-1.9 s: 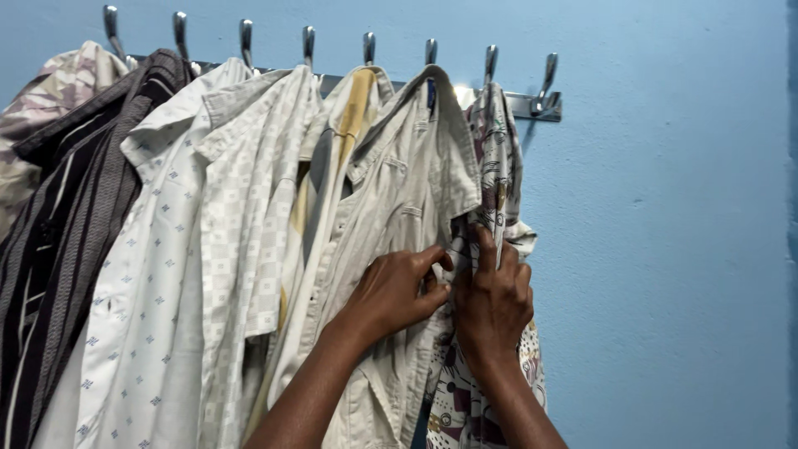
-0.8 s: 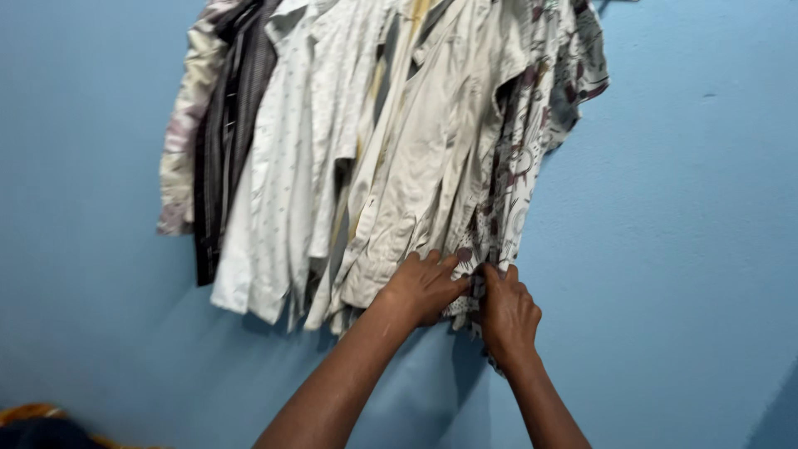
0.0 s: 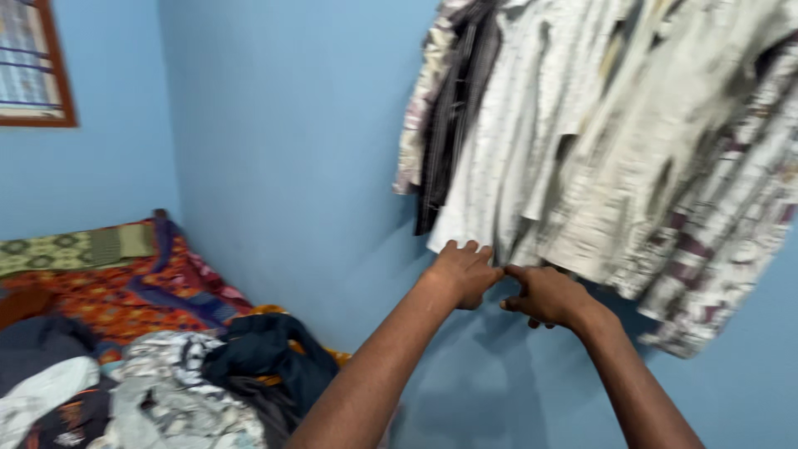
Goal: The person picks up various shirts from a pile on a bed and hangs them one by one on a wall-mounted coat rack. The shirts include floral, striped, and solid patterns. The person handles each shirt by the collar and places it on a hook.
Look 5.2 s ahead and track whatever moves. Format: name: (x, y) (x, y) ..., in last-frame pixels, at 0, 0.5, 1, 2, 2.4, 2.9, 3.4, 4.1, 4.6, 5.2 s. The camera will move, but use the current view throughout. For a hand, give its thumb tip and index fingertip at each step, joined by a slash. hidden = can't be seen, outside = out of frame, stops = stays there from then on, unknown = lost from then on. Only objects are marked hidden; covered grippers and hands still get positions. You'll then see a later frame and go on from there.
dark plaid shirt with white logo: (69, 422) (69, 422) (69, 422) (69, 422) (69, 422) outside outside outside outside outside
left hand: (475, 291)/(496, 277) (255, 302)/(271, 270) (101, 348)/(102, 316) (86, 411)/(88, 393) (102, 440)/(101, 429) (118, 436)/(117, 421) (90, 439)/outside outside outside outside
right hand: (504, 306)/(504, 274) (324, 291)/(327, 262) (225, 299)/(221, 275) (166, 355)/(165, 345) (128, 418)/(128, 409) (113, 428)/(109, 422) (91, 431)/(88, 419) outside/(27, 447) (17, 430)/(16, 431) outside

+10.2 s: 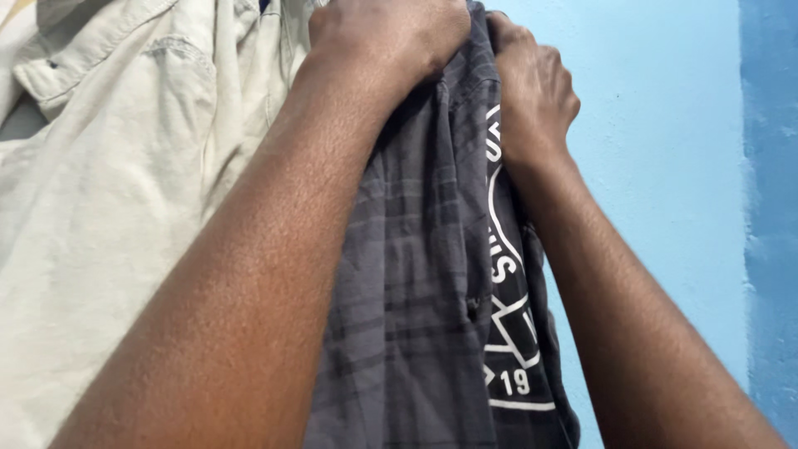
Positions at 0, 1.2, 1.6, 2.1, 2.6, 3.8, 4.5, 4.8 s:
dark plaid shirt with white logo: (430, 268) (443, 303) (433, 326) (436, 317) outside outside outside hidden
left hand: (443, 0)/(420, 13) (435, 126)/(422, 58) (423, 165)/(423, 74) (403, 180)/(426, 97) (341, 282)/(395, 171) unknown
right hand: (505, 57)/(487, 36) (492, 120)/(486, 87) (483, 132)/(488, 95) (504, 173)/(501, 115) (505, 208)/(494, 135) (450, 358)/(397, 122) unknown

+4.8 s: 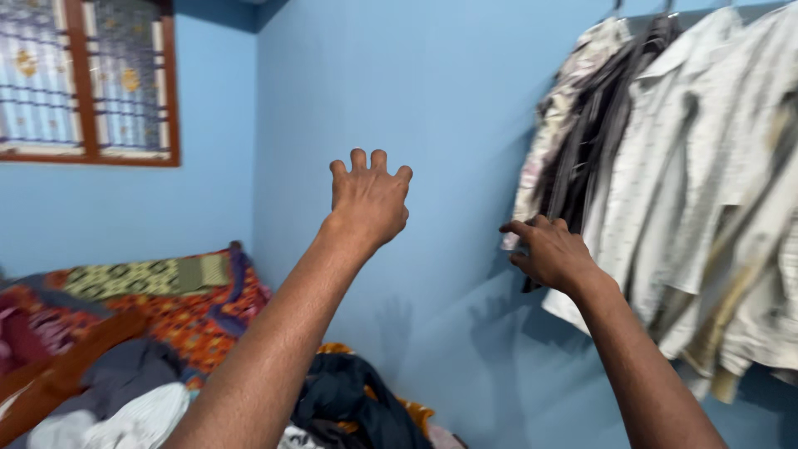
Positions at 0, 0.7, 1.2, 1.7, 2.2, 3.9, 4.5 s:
left hand: (383, 207)/(395, 187) (299, 307)/(285, 281) (228, 349)/(215, 332) (198, 401)/(190, 393) outside outside outside
right hand: (514, 261)/(507, 233) (395, 304)/(386, 282) (342, 332)/(333, 313) (297, 381)/(291, 364) (287, 413)/(280, 401) outside outside

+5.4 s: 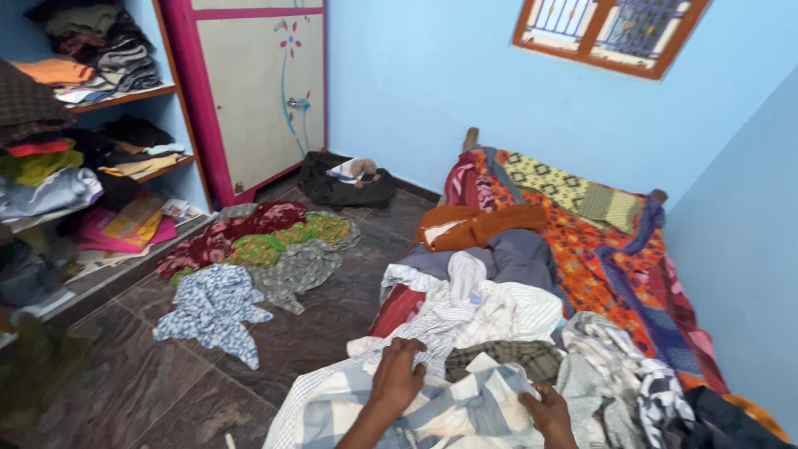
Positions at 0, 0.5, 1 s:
cream and blue-grey checked shirt: (449, 412) (675, 433) hidden
left hand: (422, 368)/(423, 349) (659, 361)/(640, 298) outside
right hand: (519, 389)/(522, 381) (680, 367)/(684, 358) outside

